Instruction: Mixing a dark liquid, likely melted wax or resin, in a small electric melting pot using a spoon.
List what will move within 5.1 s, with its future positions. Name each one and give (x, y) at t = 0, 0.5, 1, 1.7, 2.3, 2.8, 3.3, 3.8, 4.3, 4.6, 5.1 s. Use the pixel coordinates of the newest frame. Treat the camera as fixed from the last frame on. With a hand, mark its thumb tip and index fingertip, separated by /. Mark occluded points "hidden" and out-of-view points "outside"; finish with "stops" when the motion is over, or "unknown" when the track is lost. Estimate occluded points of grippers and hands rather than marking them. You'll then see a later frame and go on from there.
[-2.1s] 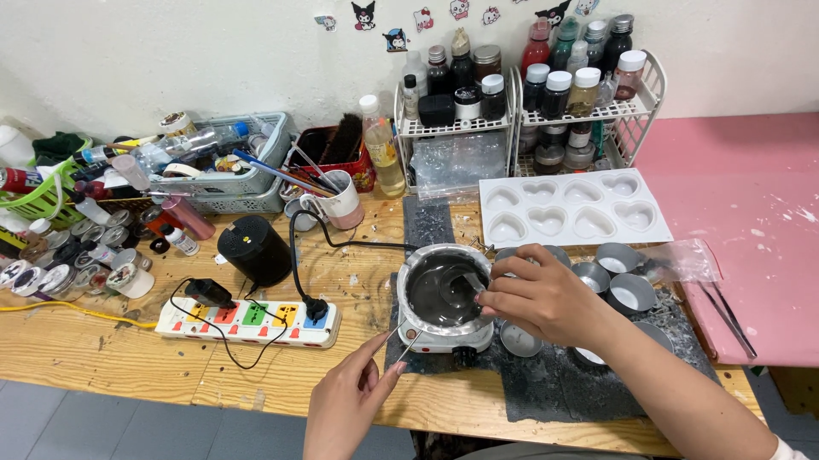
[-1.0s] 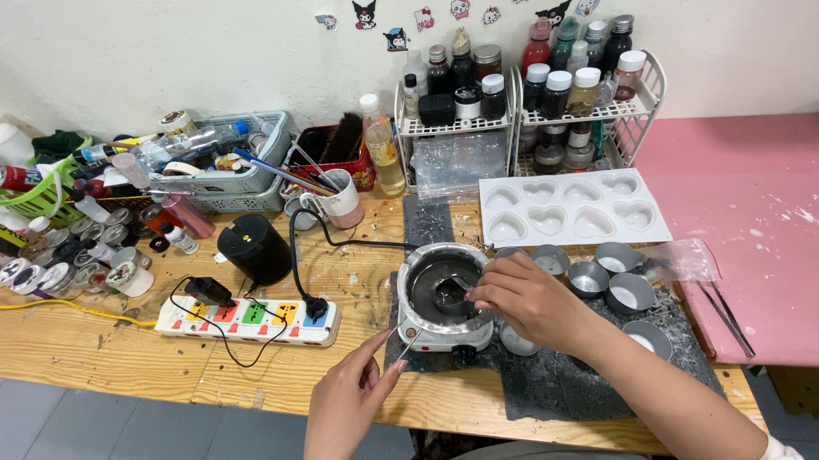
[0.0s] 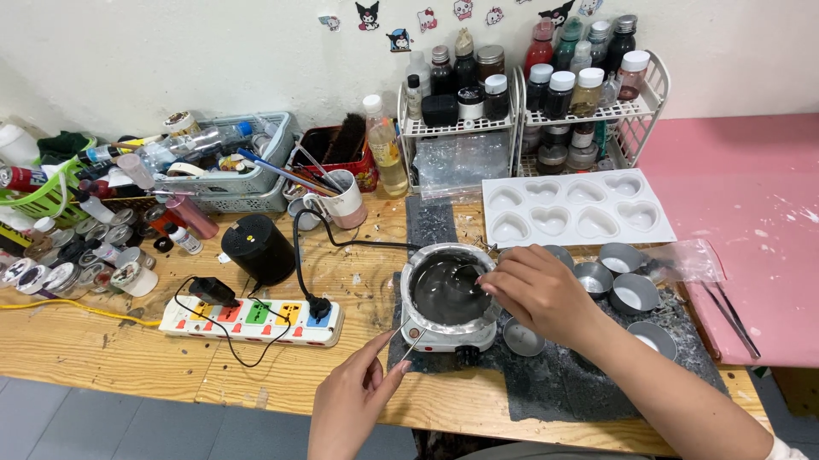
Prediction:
metal spoon: (476, 279) (473, 280) (466, 287) (472, 281) (464, 286) (464, 287) (477, 269) (496, 256) (476, 278) (473, 285) (473, 283)
right hand: (486, 292)/(486, 281) (491, 286)/(490, 278) (479, 301)/(481, 293) (491, 298)/(487, 285) (480, 311)/(475, 298) (472, 310)/(475, 301) (506, 260)/(499, 263) (538, 257)/(530, 256) (490, 292)/(488, 284) (487, 307)/(487, 297) (490, 294)/(488, 285)

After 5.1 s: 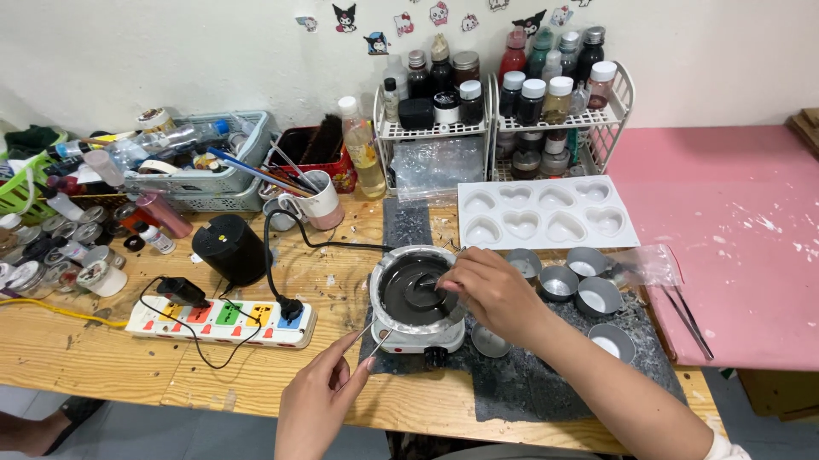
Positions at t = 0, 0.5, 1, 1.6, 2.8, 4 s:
metal spoon: (433, 281) (441, 269) (436, 275) (444, 277) (443, 284) (448, 269)
right hand: (449, 291)/(447, 282) (463, 264)/(459, 262) (454, 287)/(450, 278) (460, 291)/(454, 279) (467, 305)/(460, 287) (458, 270)/(462, 266)

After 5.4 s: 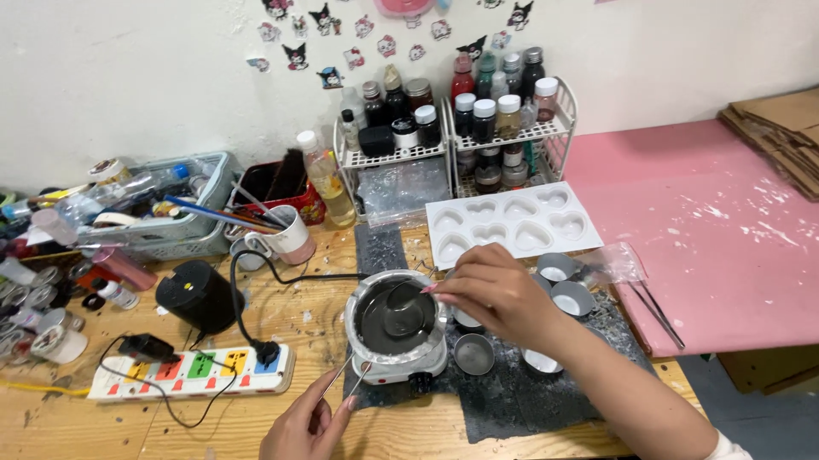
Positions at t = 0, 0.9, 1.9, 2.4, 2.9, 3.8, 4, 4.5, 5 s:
metal spoon: (420, 291) (413, 304) (421, 306) (425, 303) (423, 306) (409, 310) (411, 306) (406, 309) (416, 295)
left hand: (354, 402)/(335, 365) (349, 405)/(333, 371) (364, 421)/(349, 382) (407, 412)/(433, 398) (450, 387)/(481, 389) (465, 374)/(490, 378) stops
right hand: (442, 304)/(437, 290) (433, 319)/(421, 306) (438, 317)/(432, 306) (447, 314)/(439, 304) (446, 316)/(438, 306) (423, 315)/(420, 305) (426, 316)/(422, 306) (411, 310)/(412, 303) (442, 281)/(437, 284)

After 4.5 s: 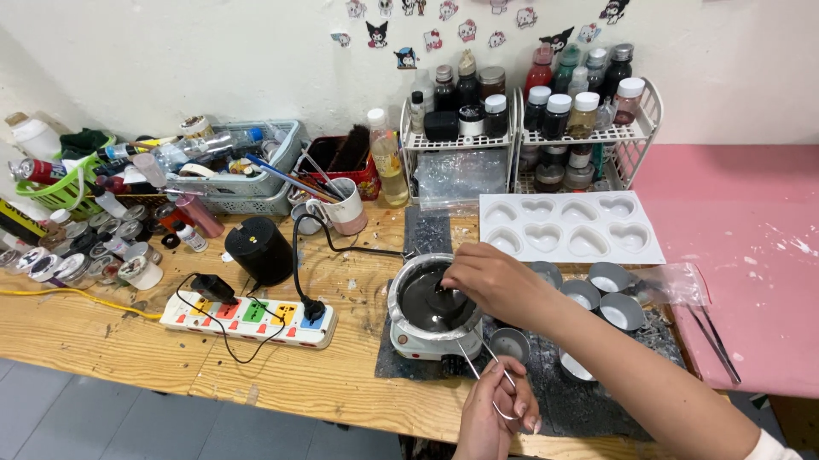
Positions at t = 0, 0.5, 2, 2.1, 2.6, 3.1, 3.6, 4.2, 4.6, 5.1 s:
metal spoon: (444, 286) (455, 275) (432, 291) (432, 289) (464, 278) (463, 280) (453, 295) (459, 290) (473, 277) (455, 287)
right hand: (449, 288)/(451, 282) (484, 265)/(478, 267) (438, 299)/(443, 291) (442, 293)/(446, 286) (491, 251)/(484, 261) (500, 271)/(492, 272) (467, 301)/(468, 292) (476, 271)/(469, 280) (515, 243)/(499, 254) (475, 294)/(475, 286)

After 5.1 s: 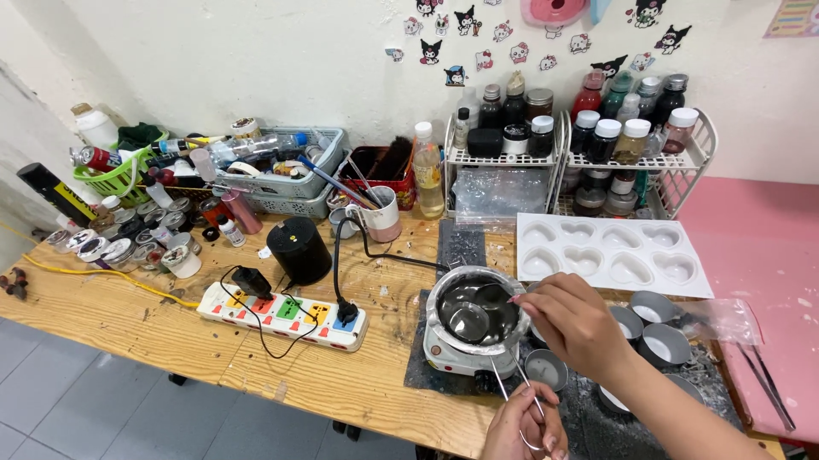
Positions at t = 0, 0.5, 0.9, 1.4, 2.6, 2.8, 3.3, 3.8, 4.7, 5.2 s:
metal spoon: (503, 298) (526, 304) stops
small round metal cup: (468, 321) (468, 321) (468, 321) (468, 321) (468, 321) (488, 324) (500, 324) (508, 328) (496, 315) (550, 268)
metal tweezers: (767, 385) (767, 385) (767, 385) (798, 354) (516, 310) (522, 316) (546, 331) (554, 339) (541, 317) (583, 256)
left hand: (526, 389)/(549, 400) (520, 384)/(542, 395) (530, 380)/(551, 390) (522, 386)/(546, 399) (515, 389)/(540, 401) (514, 388)/(541, 402) stops
right hand: (522, 307)/(523, 298) (550, 293)/(551, 262) (751, 351)/outside (789, 377)/(800, 374) (525, 323)/(528, 316) (548, 345)/(543, 324) (565, 359)/(567, 341) (572, 361)/(573, 346) (558, 335)/(555, 317) (592, 265)/(598, 265)

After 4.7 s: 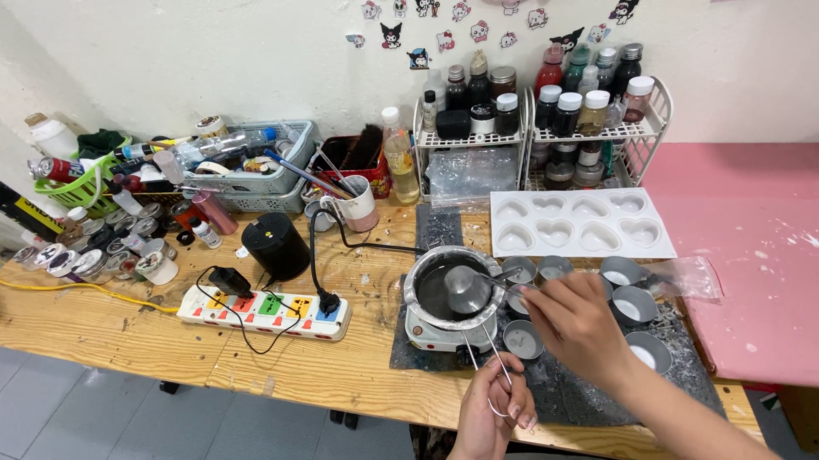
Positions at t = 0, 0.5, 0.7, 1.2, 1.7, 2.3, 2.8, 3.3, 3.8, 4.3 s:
metal spoon: (504, 275) (504, 275) (504, 275) (504, 275) (504, 275) (504, 275) (468, 273) (476, 277) (480, 271) (473, 285)
small round metal cup: (467, 289) (518, 239) (561, 271) (564, 308) (564, 308) (564, 308) hidden hidden hidden hidden
metal tweezers: (509, 286) (547, 225) (603, 259) (607, 290) (757, 309) (724, 307) stops
right hand: (529, 303)/(524, 286) (558, 234)/(564, 233) (614, 259)/(612, 253) (615, 300)/(613, 289) (752, 317)/(758, 321) (544, 300)/(547, 247) (479, 271)/(464, 265) (493, 284)/(483, 278) (514, 259)/(496, 264) (494, 287)/(483, 283)

